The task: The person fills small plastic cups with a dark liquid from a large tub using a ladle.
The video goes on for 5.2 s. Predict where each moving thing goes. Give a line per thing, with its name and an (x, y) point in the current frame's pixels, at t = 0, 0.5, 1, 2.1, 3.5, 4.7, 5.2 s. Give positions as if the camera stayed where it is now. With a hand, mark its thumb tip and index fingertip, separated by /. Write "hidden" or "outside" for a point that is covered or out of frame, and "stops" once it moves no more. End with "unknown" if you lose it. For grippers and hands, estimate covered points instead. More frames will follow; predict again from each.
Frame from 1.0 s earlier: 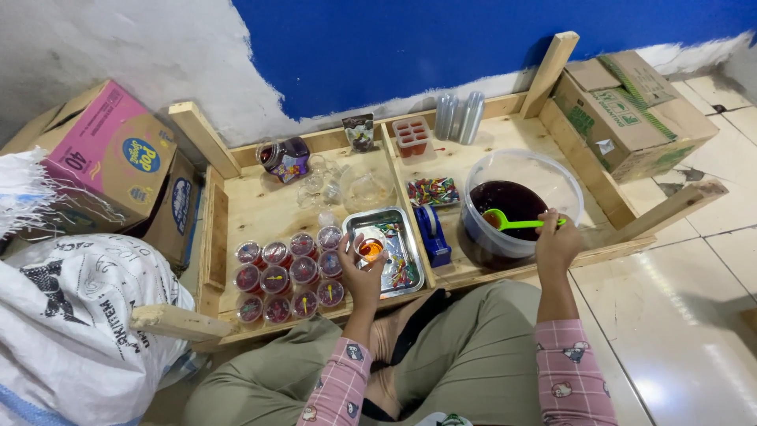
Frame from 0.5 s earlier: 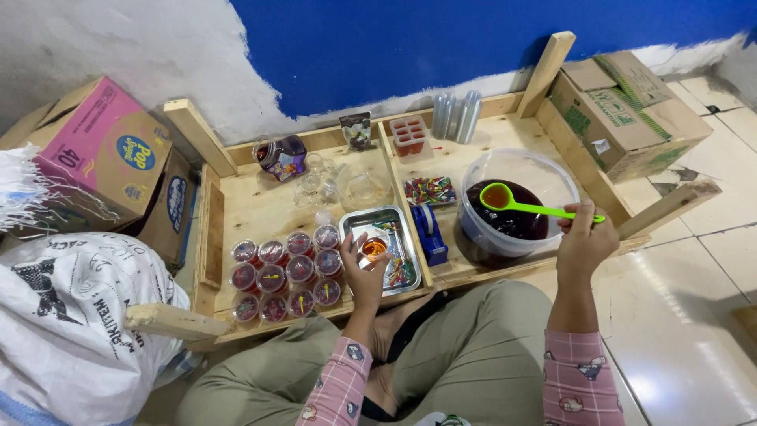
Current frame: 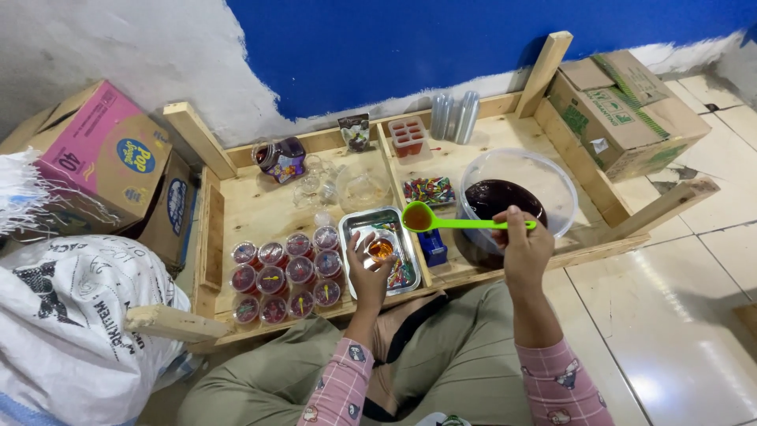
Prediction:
green plastic ladle: (459, 224) (424, 233) (419, 231) (440, 224) (529, 216) (416, 242) (414, 237)
right hand: (516, 206)/(498, 220) (464, 224)/(450, 235) (450, 234)/(438, 243) (495, 225)/(476, 231) (572, 207)/(555, 214) (443, 251)/(435, 254) (435, 266)/(428, 263)

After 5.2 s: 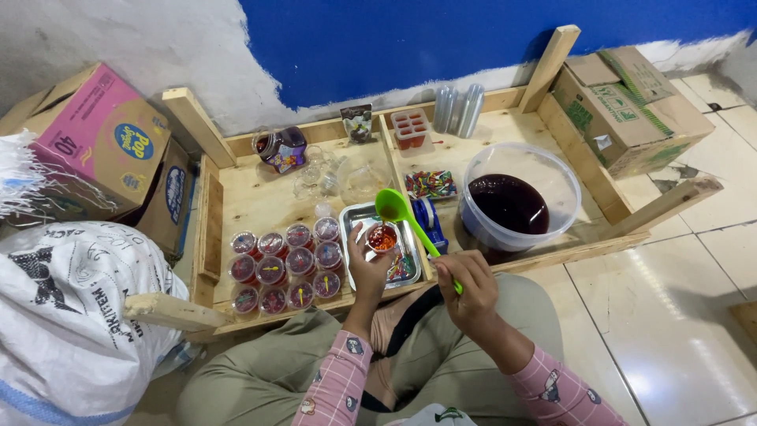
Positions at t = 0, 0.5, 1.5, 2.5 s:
green plastic ladle: (418, 231) (398, 240) (389, 205) (372, 225)
small clear plastic cup: (381, 238) (380, 240) (370, 247) (371, 260)
left hand: (399, 253)/(359, 224) (400, 253)/(358, 225) (387, 257)/(361, 233) (375, 271)/(364, 247)
right hand: (439, 260)/(432, 258) (412, 286)/(412, 277) (421, 211)/(412, 210) (398, 239)/(398, 229)

